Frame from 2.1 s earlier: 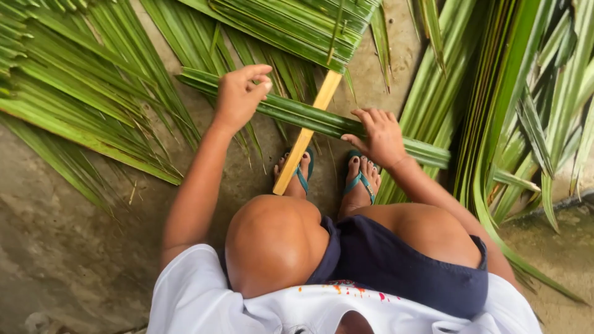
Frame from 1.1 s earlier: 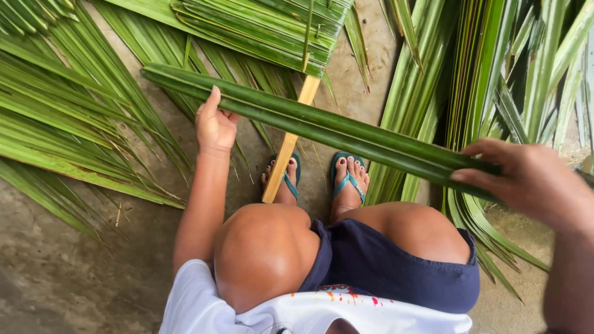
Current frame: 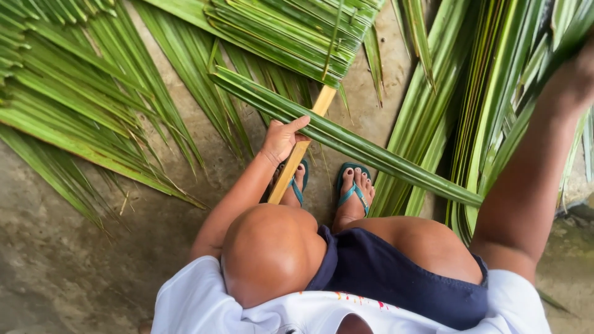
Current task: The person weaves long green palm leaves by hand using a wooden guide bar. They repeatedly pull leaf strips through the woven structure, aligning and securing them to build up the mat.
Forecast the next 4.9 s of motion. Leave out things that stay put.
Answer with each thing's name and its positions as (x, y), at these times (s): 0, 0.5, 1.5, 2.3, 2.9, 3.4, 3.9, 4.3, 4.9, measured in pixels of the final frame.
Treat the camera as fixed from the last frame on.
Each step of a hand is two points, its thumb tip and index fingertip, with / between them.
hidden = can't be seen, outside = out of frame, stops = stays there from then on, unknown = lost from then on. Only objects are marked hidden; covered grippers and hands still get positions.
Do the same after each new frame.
long green palm leaf: (345, 142) (340, 133) (330, 115) (326, 113) (331, 107) (325, 106) (321, 107) (318, 106) (317, 102)
long green palm leaf: (548, 79) (333, 133) (339, 130) (336, 130) (334, 122) (328, 121) (325, 122) stops
wooden guide bar: (301, 146) (299, 150) (300, 155) (297, 155) (297, 154) (293, 161) stops
woven palm leaf mat: (297, 32) (297, 32) (301, 56) (298, 59) (296, 65) (288, 72) (284, 76) stops
left hand: (307, 122)/(303, 117) (304, 124)/(299, 120) (316, 113)/(311, 110) (316, 112)/(310, 109) (307, 98)/(285, 115) (304, 98)/(291, 111) (304, 96)/(282, 110) (301, 95)/(284, 110) (310, 100)/(299, 112)
right hand: (520, 59)/(517, 59) (336, 133)/(339, 125) (342, 131)/(348, 130) (338, 127)/(345, 126) (341, 117)/(352, 118) (337, 116)/(347, 116) (330, 120)/(335, 115) (327, 117)/(352, 111) (324, 115)/(349, 108)

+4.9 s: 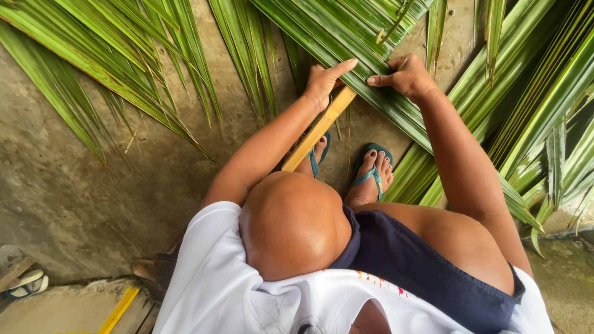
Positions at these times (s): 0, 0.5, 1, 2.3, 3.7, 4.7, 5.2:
long green palm leaf: (362, 67) (364, 68) (364, 67) (367, 70) (362, 63) (317, 46) (323, 40)
long green palm leaf: (364, 86) (366, 87) (365, 87) (368, 90) (373, 89) (303, 57) (307, 57)
wooden guide bar: (320, 127) (322, 127) (321, 127) (322, 130) (333, 136) (315, 146) (305, 145)
left hand: (354, 62)/(339, 75) (359, 61)/(323, 76) (359, 61)/(323, 72) (362, 62)/(326, 76) (373, 70)/(358, 71) (352, 77)/(366, 106) unknown
right hand: (366, 83)/(397, 80) (368, 84)/(389, 85) (369, 83)/(400, 81) (372, 84)/(387, 72) (383, 82)/(395, 79) (361, 76)/(367, 72) (353, 77)/(358, 72)

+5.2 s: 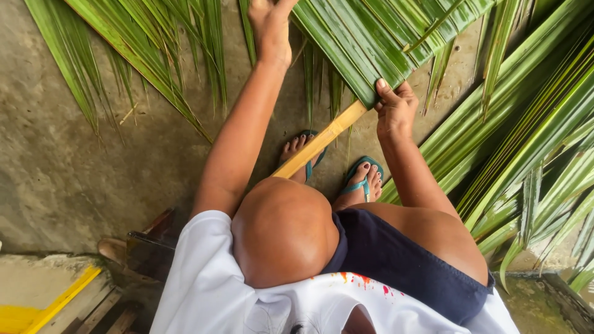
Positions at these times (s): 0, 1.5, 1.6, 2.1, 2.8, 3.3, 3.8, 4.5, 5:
long green palm leaf: (357, 45) (341, 51) (339, 51) (336, 55) (352, 55) (357, 52) (353, 45) (358, 52) (361, 48)
long green palm leaf: (339, 58) (326, 66) (325, 65) (324, 67) (337, 64) (342, 62) (340, 56) (343, 64) (348, 58)
wooden guide bar: (320, 141) (335, 153) (334, 153) (333, 151) (341, 150) (345, 151) (335, 160) (346, 152) (348, 149)
woven palm leaf mat: (390, 32) (383, 45) (384, 43) (379, 45) (389, 42) (392, 41) (394, 35) (385, 43) (384, 39)
right hand: (378, 84)/(384, 80) (383, 84)/(383, 91) (384, 83)/(382, 90) (402, 100)/(393, 101) (377, 122)/(372, 120) (393, 119)/(384, 124) (390, 99)/(391, 75) (403, 124)/(417, 110) (394, 118)/(387, 118)

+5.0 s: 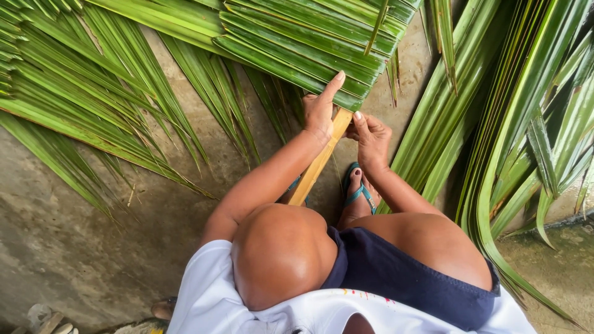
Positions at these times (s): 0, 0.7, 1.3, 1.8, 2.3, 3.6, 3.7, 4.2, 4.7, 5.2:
long green palm leaf: (297, 58) (293, 53) (296, 57) (301, 55) (296, 56) (297, 47) (295, 48) (299, 39) (285, 42) (279, 41)
long green palm leaf: (288, 72) (283, 68) (284, 71) (289, 70) (285, 71) (287, 62) (286, 62) (289, 54) (277, 59) (271, 58)
wooden guide bar: (321, 159) (319, 161) (321, 158) (325, 157) (322, 157) (319, 151) (318, 151) (321, 146) (315, 150) (310, 150)
woven palm leaf mat: (316, 41) (316, 36) (314, 39) (320, 38) (313, 39) (316, 35) (314, 35) (313, 30) (308, 32) (306, 32)
left hand: (349, 78)/(340, 86) (344, 75)/(337, 95) (345, 78)/(333, 87) (351, 69)/(339, 76) (350, 72)/(338, 79) (343, 67)/(334, 82) (343, 62)/(341, 75) (350, 53)/(336, 71) (342, 63)/(341, 66) (337, 63)/(333, 64)
right hand: (356, 112)/(350, 114) (333, 92)/(351, 58) (349, 105)/(376, 68) (371, 92)/(377, 84) (364, 81)/(354, 66) (352, 106)/(344, 112) (353, 106)/(342, 111) (359, 95)/(348, 108) (370, 65)/(368, 81) (340, 53)/(354, 54)

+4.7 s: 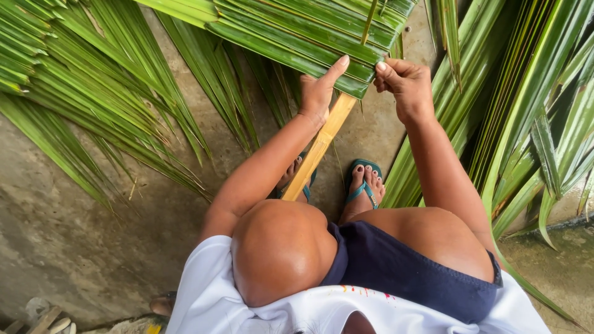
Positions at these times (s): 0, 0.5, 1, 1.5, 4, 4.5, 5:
long green palm leaf: (292, 39) (287, 39) (280, 39) (277, 37) (272, 45) (268, 49) (268, 49)
long green palm leaf: (284, 56) (278, 55) (273, 55) (270, 53) (263, 59) stops
wooden guide bar: (319, 148) (314, 147) (310, 146) (303, 146) (301, 154) stops
thin stitching strip: (369, 20) (369, 20) (369, 20) (369, 20) hidden (385, 100) (377, 105)
left hand: (349, 61)/(347, 65) (344, 62)/(340, 63) (337, 63)/(336, 62) (332, 52)/(324, 51) (327, 67)/(317, 76) (327, 64)/(312, 88) (329, 63)/(320, 82)
right hand: (376, 64)/(375, 79) (347, 52)/(361, 53) (341, 63)/(346, 64) (340, 56)/(340, 54) unknown

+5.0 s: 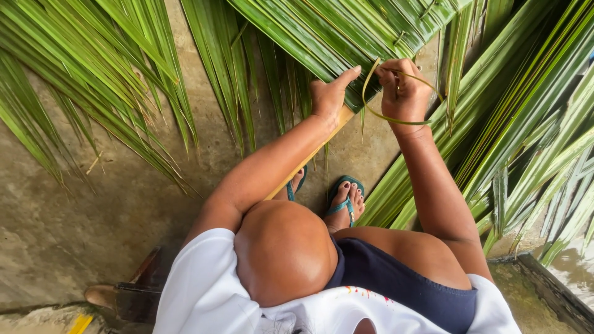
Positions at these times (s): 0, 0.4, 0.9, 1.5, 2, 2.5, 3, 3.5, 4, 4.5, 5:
wooden guide bar: (314, 153) (314, 153) (315, 149) (307, 153) (302, 151) (302, 152) (302, 153) (303, 152) (305, 152) (305, 152) (299, 160)
woven palm leaf mat: (348, 33) (351, 31) (349, 26) (344, 29) (345, 29) (344, 32) (342, 34) (343, 33) (337, 34) stops
thin stitching strip: (404, 122) (378, 133) (378, 76) (366, 67) (358, 54) (358, 60) (358, 64) (358, 64) (359, 65) (359, 76) (353, 102)
left hand: (360, 69)/(344, 86) (361, 69)/(334, 79) (366, 65)/(343, 80) (363, 57)/(352, 63) (354, 57)/(349, 63) (357, 59)/(344, 70) (357, 62)/(347, 67) (357, 65)/(348, 72) (357, 64)/(348, 61) (354, 67)/(329, 75) (358, 72)/(334, 83)
right hand: (386, 64)/(382, 69) (386, 67)/(377, 71) (392, 63)/(389, 68) (370, 67)/(370, 67) (358, 76)/(369, 82) (352, 68)/(363, 78) (348, 73)/(358, 83) (344, 80)/(351, 90) (344, 76)/(348, 87) (357, 88)/(364, 87) (319, 148)/(313, 147)

